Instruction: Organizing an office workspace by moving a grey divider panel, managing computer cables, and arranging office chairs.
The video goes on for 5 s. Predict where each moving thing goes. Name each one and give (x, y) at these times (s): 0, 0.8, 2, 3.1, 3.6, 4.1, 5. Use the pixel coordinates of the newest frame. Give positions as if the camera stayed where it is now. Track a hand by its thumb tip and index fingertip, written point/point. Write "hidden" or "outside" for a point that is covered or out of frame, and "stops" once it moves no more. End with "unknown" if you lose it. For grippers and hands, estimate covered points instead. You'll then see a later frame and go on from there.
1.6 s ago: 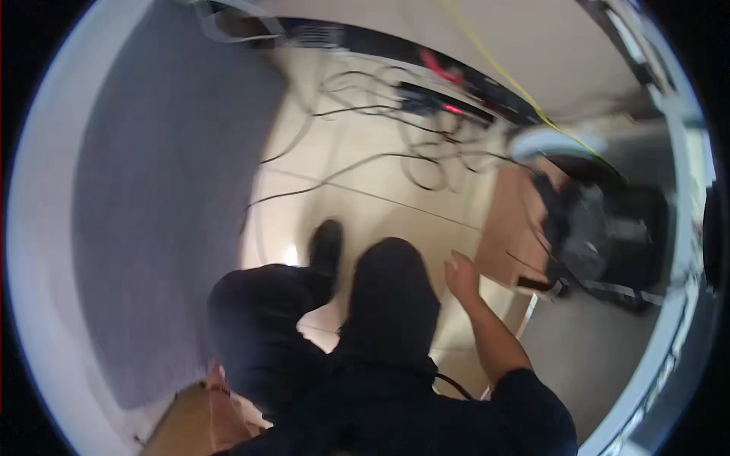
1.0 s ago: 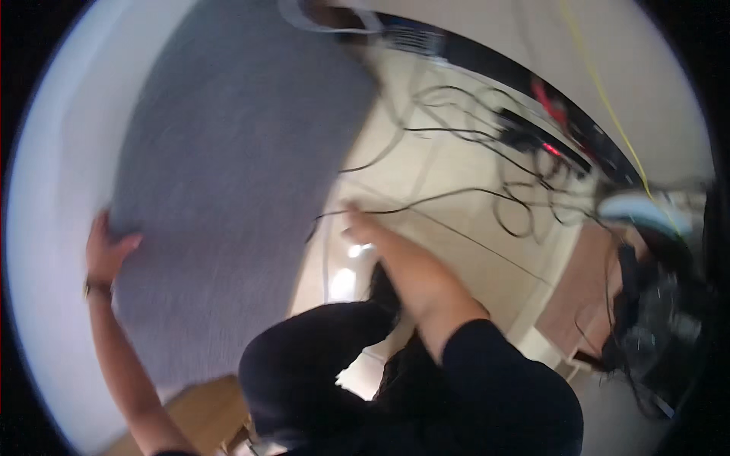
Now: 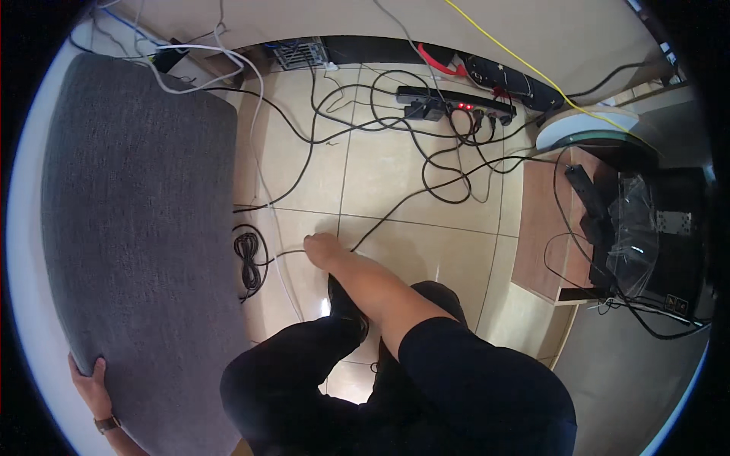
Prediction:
grey fabric divider panel: (143, 245) (129, 324) (147, 255) (118, 286) stops
black power cable: (285, 253) (258, 259) (346, 213) (315, 238) (283, 200) (248, 183) (241, 194)
thin black twist tie: hidden hidden hidden hidden (287, 198) (260, 190) (254, 202)
left hand: (96, 360)/(74, 347) (82, 392)/(62, 385) (99, 316)/(76, 311) (288, 268)/(285, 274) (300, 211)/(303, 209) (251, 199)/(256, 184) (235, 199)/(230, 193)
right hand: (312, 247)/(312, 246) (298, 234)/(304, 232) (378, 204)/(379, 205) (343, 219)/(342, 222) (343, 192)/(338, 194) (280, 197)/(279, 180) (260, 210)/(265, 205)

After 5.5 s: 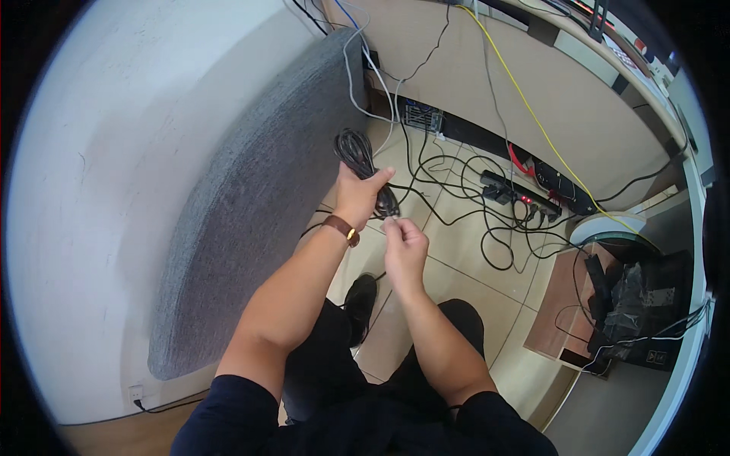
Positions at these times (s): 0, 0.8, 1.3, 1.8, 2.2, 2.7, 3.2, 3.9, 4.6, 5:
black power cable: (365, 169) (355, 185) (368, 191) (369, 180) (371, 181) (370, 188) (375, 184) (352, 185) (360, 188) (353, 182)
thin black twist tie: (386, 191) (357, 184) (374, 196) (387, 203) (378, 213) (388, 199) (387, 206) (363, 210) (398, 242) (397, 281)
left hand: (385, 168)/(367, 159) (345, 153)/(368, 178) (358, 174)/(370, 188) (367, 179)/(373, 182) (369, 182)/(374, 185) (366, 181)/(375, 188) (376, 185)/(375, 184) (362, 178)/(364, 191) (371, 180)/(372, 192) (359, 171)/(363, 179)
right hand: (389, 219)/(384, 231) (416, 236)/(416, 236) (383, 193)/(387, 194) (395, 207)/(396, 205) (383, 217)/(385, 221) (392, 202)/(392, 198) (386, 205)/(389, 212) (369, 211)/(373, 213) (398, 249)/(401, 249) (401, 284)/(417, 271)

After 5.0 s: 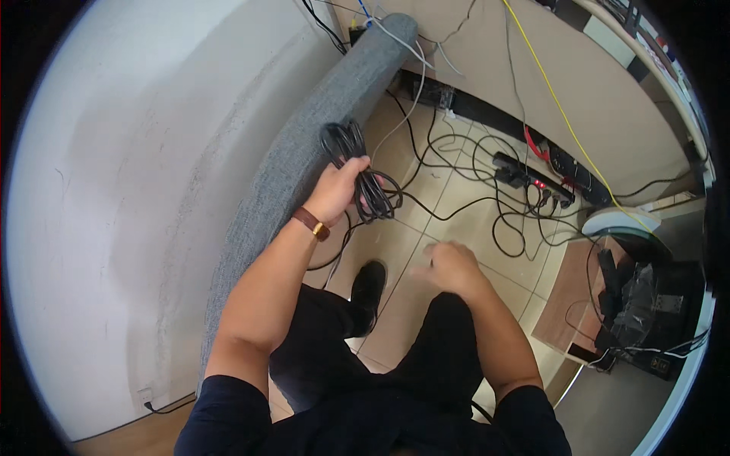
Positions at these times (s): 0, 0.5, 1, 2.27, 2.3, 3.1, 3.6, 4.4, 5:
grey fabric divider panel: (285, 171) (273, 166) (252, 182) (261, 195) (262, 192) (263, 229) stops
black power cable: (357, 171) (334, 154) (356, 213) (346, 208) (348, 206) (340, 236) (302, 209) (308, 292) (235, 323)
thin black twist tie: (404, 272) (402, 313) (402, 313) (402, 313) (402, 313) (402, 313) hidden hidden hidden
left hand: (364, 158)/(367, 167) (345, 145)/(351, 149) (317, 123)/(291, 115) (180, 228)/(174, 214) (180, 227)/(175, 213) (186, 238)/(166, 226) (332, 299)/(333, 293) (296, 375)/(299, 372) (185, 408)/(187, 408)
right hand: (411, 280)/(427, 263) (377, 238)/(382, 239) (448, 341)/(457, 343) (311, 213)/(322, 201) (312, 216)/(324, 203) (273, 197)/(288, 196) (287, 61)/(247, 98) (342, 127)/(340, 135) (331, 134)/(331, 145)

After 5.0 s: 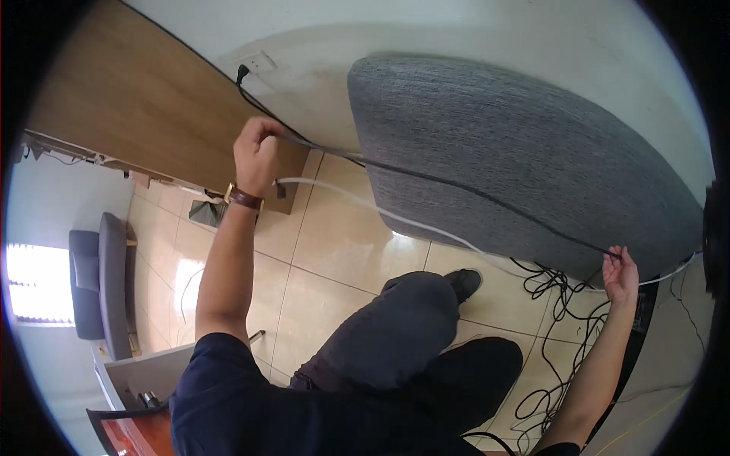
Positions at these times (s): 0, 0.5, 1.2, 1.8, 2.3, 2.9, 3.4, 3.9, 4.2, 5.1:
grey fabric divider panel: (519, 165) (519, 165) (519, 165) (519, 165) (519, 165) (519, 165) (550, 187) (544, 207) (522, 206) (491, 257)
black power cable: (456, 186) (478, 269) (392, 225) (409, 233) (434, 241) (593, 236) (616, 215) (638, 201) (612, 121) (473, 205)
left hand: (273, 126)/(274, 127) (333, 210)/(342, 212) (235, 83)/(253, 93) (186, 82)/(196, 79) unknown
right hand: (624, 246)/(616, 248) (625, 295)/(621, 293) (536, 268)/(527, 269) (486, 279)/(491, 276) (431, 252)/(451, 237) (652, 268)/(640, 274) (700, 220)/(707, 236) (703, 208)/(704, 209) (692, 218)/(690, 218) (640, 288)/(665, 253)

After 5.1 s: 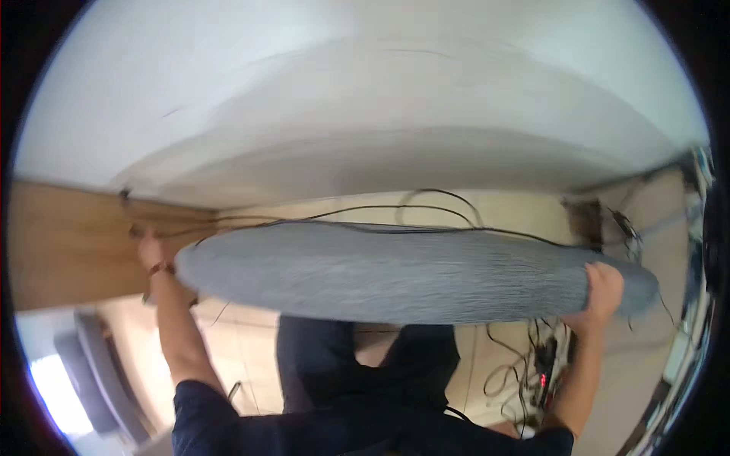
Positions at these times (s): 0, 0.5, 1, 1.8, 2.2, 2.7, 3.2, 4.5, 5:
grey fabric divider panel: (411, 274) (420, 176) (424, 166) stops
black power cable: (376, 230) (185, 219) (184, 200) (180, 197) (511, 265) stops
left hand: (154, 229)/(152, 225) (129, 213)/(137, 216) (124, 197)/(135, 202) (123, 193)/(135, 198) (121, 208)/(126, 196) (354, 228)/(369, 196) (277, 226)/(299, 216) (470, 402)/(458, 384) (527, 452)/(525, 436)
right hand: (566, 300)/(593, 266) (584, 209)/(601, 163) (580, 191)/(606, 167) (565, 216)/(595, 192) (439, 346)/(464, 339) (388, 391)/(412, 381) outside unknown

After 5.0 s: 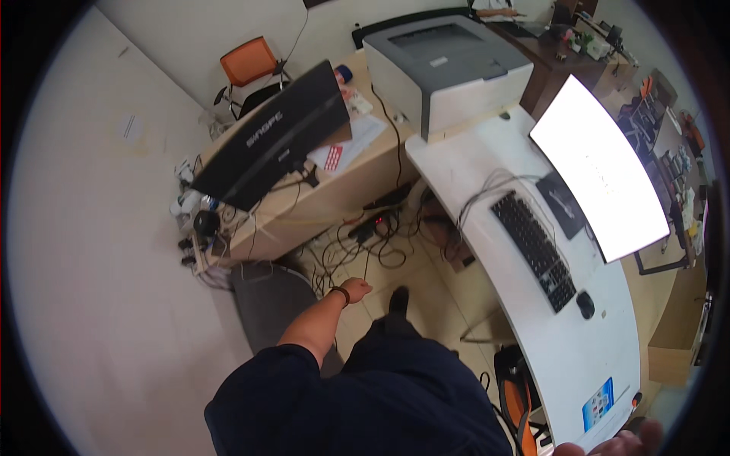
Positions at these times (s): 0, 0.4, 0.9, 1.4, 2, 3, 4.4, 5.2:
keyboard and mouse cables: (465, 207) (465, 207) (465, 207) (465, 207) (465, 207) (465, 207) (466, 206) (473, 159)
left hand: (371, 290)/(366, 294) (356, 289)/(362, 287) (383, 252)/(389, 253) (426, 270)/(430, 270) (413, 341)/(413, 339) (385, 381)/(385, 377) (457, 235)/(448, 230) (452, 173)/(446, 163)

